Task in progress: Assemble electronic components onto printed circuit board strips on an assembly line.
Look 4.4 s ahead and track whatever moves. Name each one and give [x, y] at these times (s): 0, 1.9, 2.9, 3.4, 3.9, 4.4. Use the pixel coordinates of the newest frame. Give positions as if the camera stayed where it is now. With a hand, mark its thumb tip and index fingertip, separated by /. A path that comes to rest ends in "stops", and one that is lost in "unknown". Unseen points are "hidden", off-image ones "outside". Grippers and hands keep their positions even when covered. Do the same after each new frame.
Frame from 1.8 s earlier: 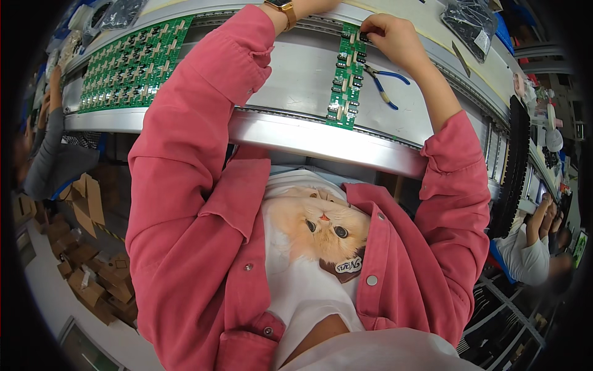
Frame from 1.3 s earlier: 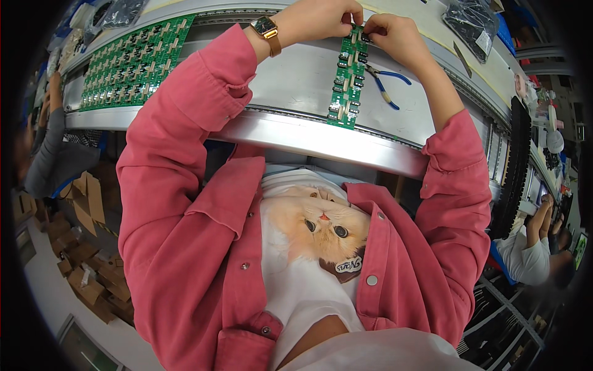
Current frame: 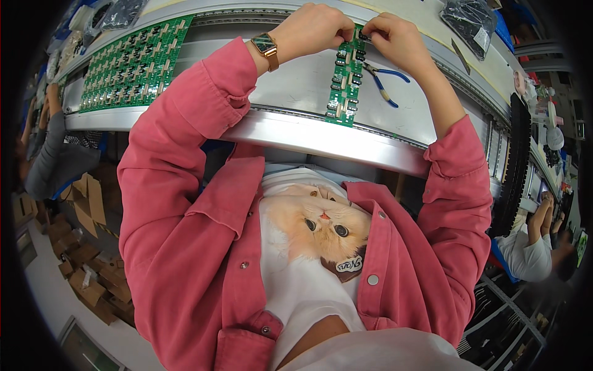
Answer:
green circuit board strip: [347, 76] [350, 75] [366, 77] [507, 155] [512, 186] [522, 184]
left hand: [337, 41]/[341, 38] [303, 95]/[302, 86] [269, 92]/[270, 88] [259, 94]/[260, 89] unknown
right hand: [373, 34]/[368, 34] [343, 60]/[364, 40] [359, 63]/[383, 39] [513, 135]/[528, 142] [521, 171]/[521, 188] [536, 144]/[542, 159]

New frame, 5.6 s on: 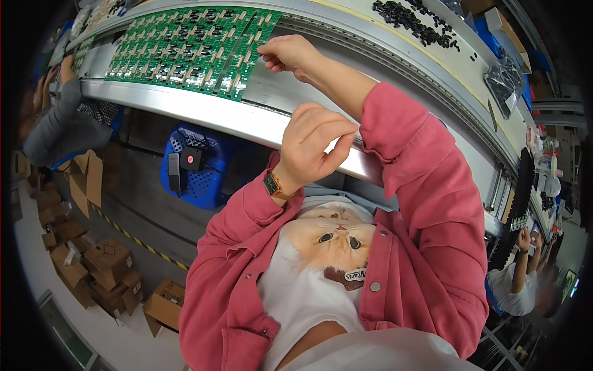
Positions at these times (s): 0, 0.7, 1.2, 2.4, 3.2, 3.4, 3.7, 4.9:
green circuit board strip: [247, 54] [404, 110] [399, 113] [386, 106] stops
small black capacitor: hidden hidden hidden hidden [392, 144] [382, 149] [380, 134] [378, 123]
left hand: [345, 135]/[353, 128] [372, 46]/[382, 33] [359, 11]/[359, 10] [404, 39]/[398, 35] [387, 148]/[401, 145] [378, 153]/[391, 147] [379, 142]/[389, 136] [374, 128]/[383, 122]
right hand: [257, 49]/[259, 55] [410, 106]/[409, 113] [406, 111]/[406, 116] [410, 97]/[406, 103] [430, 46]/[427, 42] [439, 48]/[435, 44] [445, 54]/[438, 49] [397, 143]/[394, 134]

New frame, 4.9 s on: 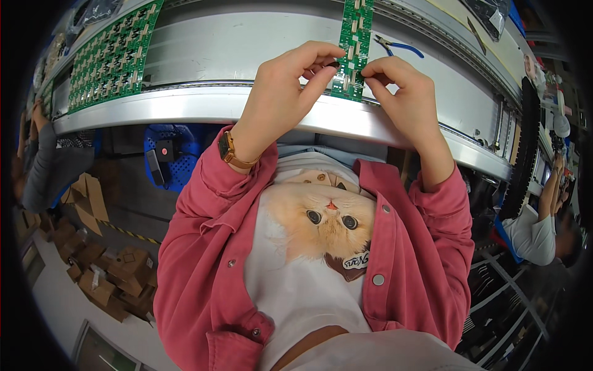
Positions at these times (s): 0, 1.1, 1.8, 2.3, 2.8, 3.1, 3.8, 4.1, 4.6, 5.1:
small black capacitor: [333, 65] hidden [333, 77] stops
small black capacitor: hidden hidden hidden [390, 46] [373, 66] [366, 68] [354, 69] stops
left hand: [328, 73]/[340, 63] [314, 76]/[326, 55] [323, 82]/[332, 73] [324, 82]/[329, 76] [325, 85]/[330, 77] [302, 38]/[311, 25] outside outside [326, 56]/[341, 44] [320, 83]/[327, 72]
right hand: [370, 86]/[363, 75] [377, 76]/[368, 65] outside [395, 54]/[388, 41] [373, 76]/[367, 61] [372, 75]/[364, 61] [364, 73]/[355, 65] [363, 74]/[356, 67] [391, 75]/[381, 67] outside

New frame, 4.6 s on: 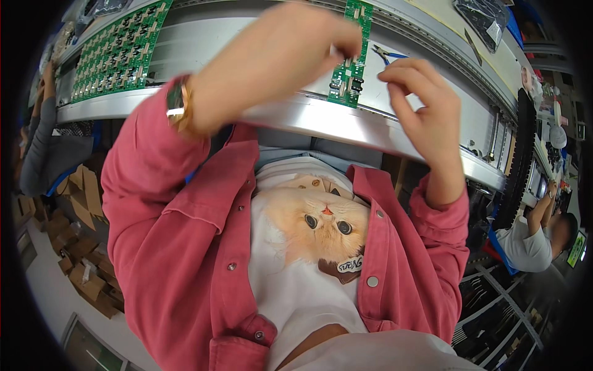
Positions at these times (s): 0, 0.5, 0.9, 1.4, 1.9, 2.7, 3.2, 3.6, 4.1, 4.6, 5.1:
small black capacitor: hidden hidden hidden hidden hidden hidden hidden [346, 37] [351, 57] [344, 58] [338, 55]
left hand: [331, 65]/[347, 53] [323, 91]/[331, 80] [324, 95]/[330, 90] [321, 96]/[330, 90] outside outside outside [339, 40]/[340, 37] [343, 53]/[347, 52] [334, 54]/[340, 52] outside
right hand: [393, 86]/[384, 78] outside outside [385, 12]/[378, 5] [371, 59]/[358, 49] [369, 60]/[360, 55] [382, 14]/[372, 6] outside outside outside [377, 11]/[367, 5]

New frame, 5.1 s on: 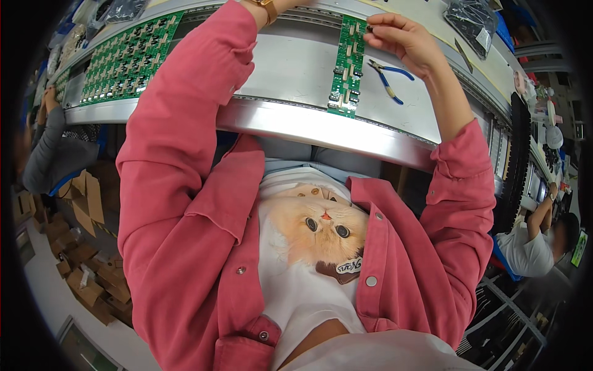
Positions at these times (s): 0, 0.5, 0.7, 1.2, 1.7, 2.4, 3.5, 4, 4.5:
small black capacitor: [370, 29] [369, 50] [363, 61] [371, 51] [374, 57] [368, 61] [361, 67] stops
small black capacitor: hidden hidden hidden [343, 54] [341, 57] [341, 64] [340, 69] [342, 70] [342, 80]
left hand: outside outside outside [338, 57]/[344, 52] [337, 62]/[344, 60] [337, 65]/[344, 63] [335, 67]/[341, 66] [334, 69]/[338, 66] [334, 78]/[336, 76]
right hand: [375, 29]/[366, 23] [370, 53]/[360, 47] [369, 61]/[356, 56] [376, 53]/[360, 45] [379, 60]/[368, 53] [372, 65]/[365, 59] [369, 70]/[362, 66] [374, 59]/[368, 54] [390, 15]/[387, 11]

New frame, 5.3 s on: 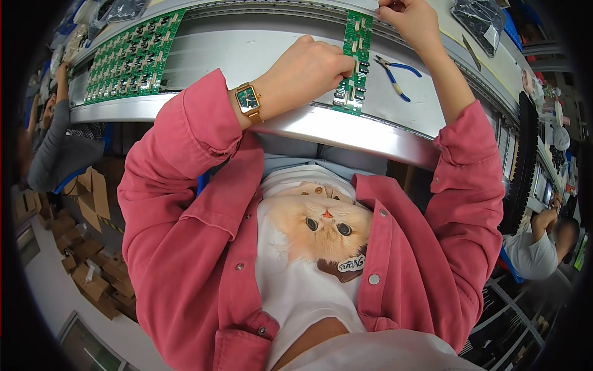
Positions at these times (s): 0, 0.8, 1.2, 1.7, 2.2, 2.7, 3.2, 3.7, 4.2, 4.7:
small black capacitor: hidden hidden hidden hidden outside outside outside [392, 2] [371, 27] [366, 40]
left hand: [339, 76]/[339, 72] outside outside outside [346, 7]/[350, 9] [342, 41]/[347, 39] [343, 40]/[345, 44] [341, 40]/[343, 41] outside outside
right hand: [386, 18]/[382, 13] [374, 49]/[366, 45] [371, 48]/[365, 44] [378, 41]/[370, 37] [393, 2]/outside [401, 6]/[398, 6] [399, 9]/[395, 6] [391, 9]/[386, 5] [377, 33]/[368, 26] [373, 43]/[365, 39]

